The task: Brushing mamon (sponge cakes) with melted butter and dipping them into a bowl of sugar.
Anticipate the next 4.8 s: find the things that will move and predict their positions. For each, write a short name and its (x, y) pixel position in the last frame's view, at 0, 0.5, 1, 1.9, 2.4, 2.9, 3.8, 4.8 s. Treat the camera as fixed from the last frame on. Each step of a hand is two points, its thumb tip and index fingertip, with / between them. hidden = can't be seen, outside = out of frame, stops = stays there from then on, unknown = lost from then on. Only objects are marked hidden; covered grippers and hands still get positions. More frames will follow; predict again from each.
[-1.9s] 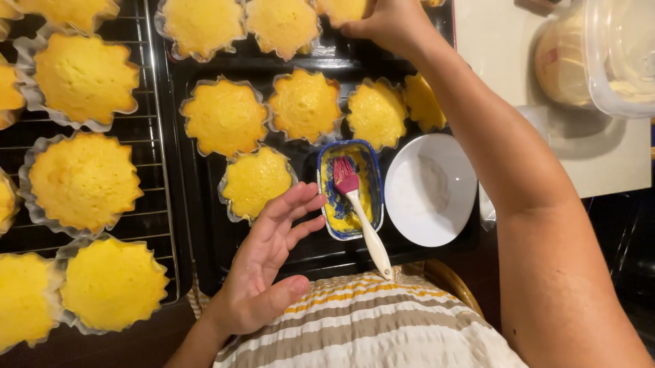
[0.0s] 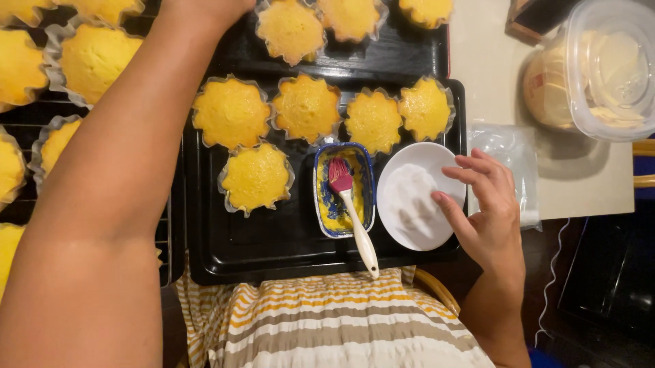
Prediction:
yellow fluted sponge cake: (231, 17) (231, 17) (231, 17) (231, 17) (231, 17) outside hidden hidden
yellow fluted sponge cake: (291, 31) (314, 29) (293, 7) outside outside outside hidden hidden
yellow fluted sponge cake: (256, 178) (256, 178) (256, 178) (256, 178) (256, 178) (256, 178) (256, 178) (379, 230)
right hand: (436, 193)/(449, 171) (441, 191)/(454, 168) (449, 193)/(463, 170) (435, 126)/(438, 97) (365, 46)/(356, 19) (378, 27)/outside (417, 242)/(417, 216) (419, 250)/(384, 192)

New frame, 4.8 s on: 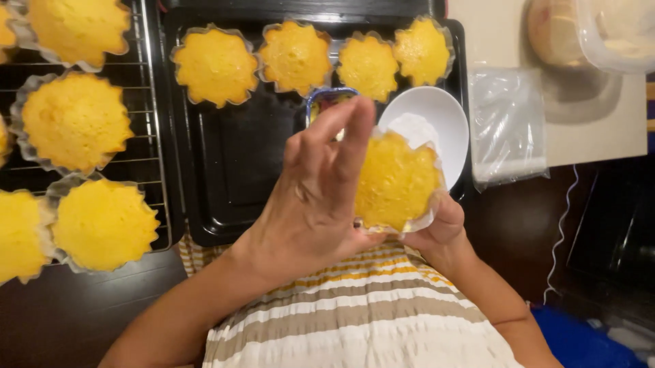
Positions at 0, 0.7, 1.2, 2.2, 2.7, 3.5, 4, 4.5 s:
yellow fluted sponge cake: (394, 181) (423, 151) (438, 144) (466, 138) (366, 67) outside outside outside
yellow fluted sponge cake: (215, 66) (215, 66) (215, 66) (215, 66) (215, 66) (215, 66) (232, 69) (419, 149)
left hand: (391, 228)/(360, 102) (356, 248)/(289, 121) (350, 234)/(298, 127) (453, 179)/(451, 55) (360, 115)/outside (214, 15)/outside (234, 108)/outside (407, 202)/(441, 19)
right hand: (439, 200)/(399, 142) (430, 173)/(414, 142) (444, 166)/(440, 126) (495, 137)/(459, 116) (470, 155)/(466, 109) (464, 159)/(466, 104) (448, 165)/(454, 103) (455, 162)/(416, 114)

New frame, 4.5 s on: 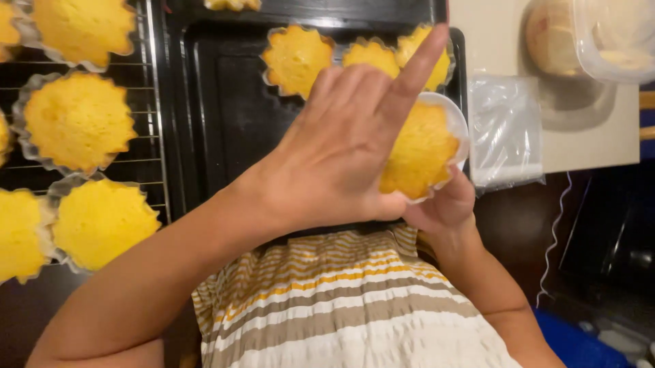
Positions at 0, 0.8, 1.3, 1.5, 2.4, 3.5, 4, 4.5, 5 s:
yellow fluted sponge cake: (414, 149) (410, 149) (468, 137) (473, 133) (438, 136) (416, 44) (361, 16) outside outside
left hand: (403, 201)/(434, 25) (362, 218)/(346, 91) (417, 213)/(418, 87) (454, 192)/(478, 70) (393, 199)/(408, 67) (395, 86)/outside unknown
right hand: (448, 163)/(410, 117) (418, 176)/(407, 141) (506, 137)/(465, 101) (492, 136)/(462, 108) (443, 161)/(452, 120) (452, 158)/(469, 159) (432, 169)/(436, 150) (437, 165)/(448, 141) (428, 166)/(438, 138)

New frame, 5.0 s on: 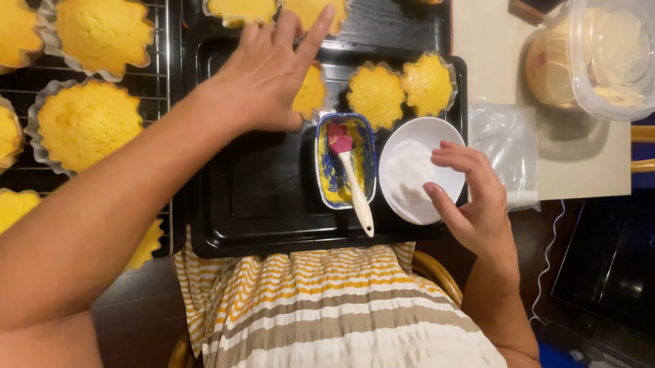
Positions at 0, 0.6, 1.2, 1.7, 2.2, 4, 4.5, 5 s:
yellow fluted sponge cake: (304, 90) (396, 174) (418, 167) (430, 161) (474, 158) (422, 13) (413, 14) (401, 16)
yellow fluted sponge cake: (376, 95) (376, 95) (376, 95) (376, 95) (376, 95) (376, 95) (376, 95) (393, 94)
left hand: (292, 118)/(326, 7) (389, 225)/(382, 86) (349, 229)/(299, 117) (361, 222)/(342, 118) (447, 203)/(467, 94) (409, 43)/(397, 6) (382, 70)/(420, 16) (348, 111)/(428, 44)
right hand: (427, 186)/(438, 160) (435, 169)/(395, 136) (420, 195)/(408, 162) (436, 179)/(427, 150) (490, 155)/(456, 133) (491, 175)/(492, 141) (488, 190)/(503, 155) (475, 195)/(489, 165)

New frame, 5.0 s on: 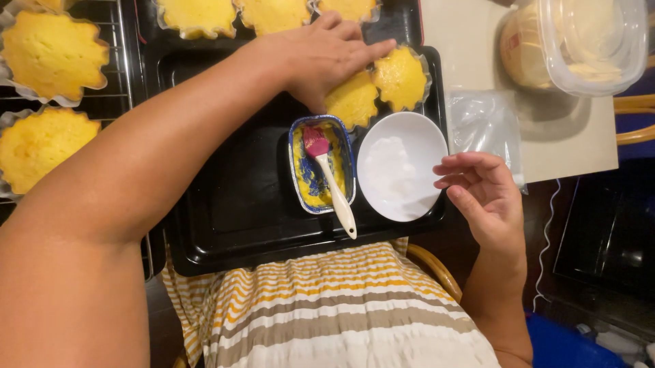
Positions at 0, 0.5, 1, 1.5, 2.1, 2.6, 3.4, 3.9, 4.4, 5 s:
yellow fluted sponge cake: (351, 99) (380, 82) (445, 143) (381, 167) (442, 154) (386, 159) (435, 155) (361, 131) (220, 88) (382, 29)
yellow fluted sponge cake: (400, 79) (400, 79) (400, 79) (400, 79) (400, 79) (400, 79) (400, 79) (400, 79) (387, 72) (448, 50)
left hand: (318, 116)/(390, 42) (336, 110)/(390, 8) (369, 176)/(448, 41) (345, 225)/(348, 93) (373, 205)/(398, 98) (381, 189)/(400, 89) (419, 184)/(457, 85) (344, 170)/(361, 43) (237, 121)/(183, 14) (370, 63)/(361, 13)
right hand: (451, 190)/(461, 158) (449, 153)/(446, 123) (488, 149)/(462, 111) (384, 190)/(376, 159) (471, 138)/(435, 121) (386, 178)/(395, 142) (453, 138)/(424, 124) (406, 179)/(408, 165) (377, 95)/(411, 29) (438, 77)/outside

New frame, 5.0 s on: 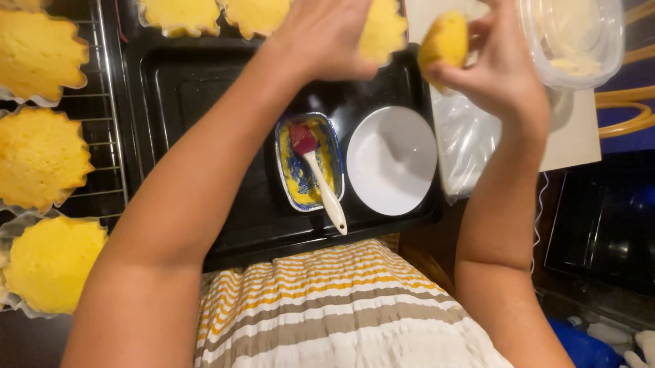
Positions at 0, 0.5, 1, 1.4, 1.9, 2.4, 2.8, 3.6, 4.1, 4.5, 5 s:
yellow fluted sponge cake: (379, 29) (417, 33) (411, 43) stops
yellow fluted sponge cake: (444, 48) (502, 94) (424, 134) (439, 132) (491, 129) (388, 158) (425, 152) (439, 137) (438, 138) (416, 146) (390, 164)
left hand: (367, 62)/(358, 14) (405, 55)/(411, 8) (388, 88)/(427, 111) (387, 95)/(440, 107) (388, 176)/(357, 84) (291, 218)/(266, 141) (295, 219)/(277, 150) (344, 211)/(335, 141) (419, 185)/(428, 80) (400, 182)/(411, 71) (368, 203)/(377, 95)
right hand: (433, 76)/outside (484, 122)/(557, 52) (412, 173)/(476, 75) (433, 177)/(442, 121) (534, 152)/(520, 104) (398, 183)/(376, 155) (437, 166)/(419, 133) (456, 154)/(434, 117) (459, 140)/(427, 113) (442, 157)/(426, 125) (423, 172)/(416, 141)

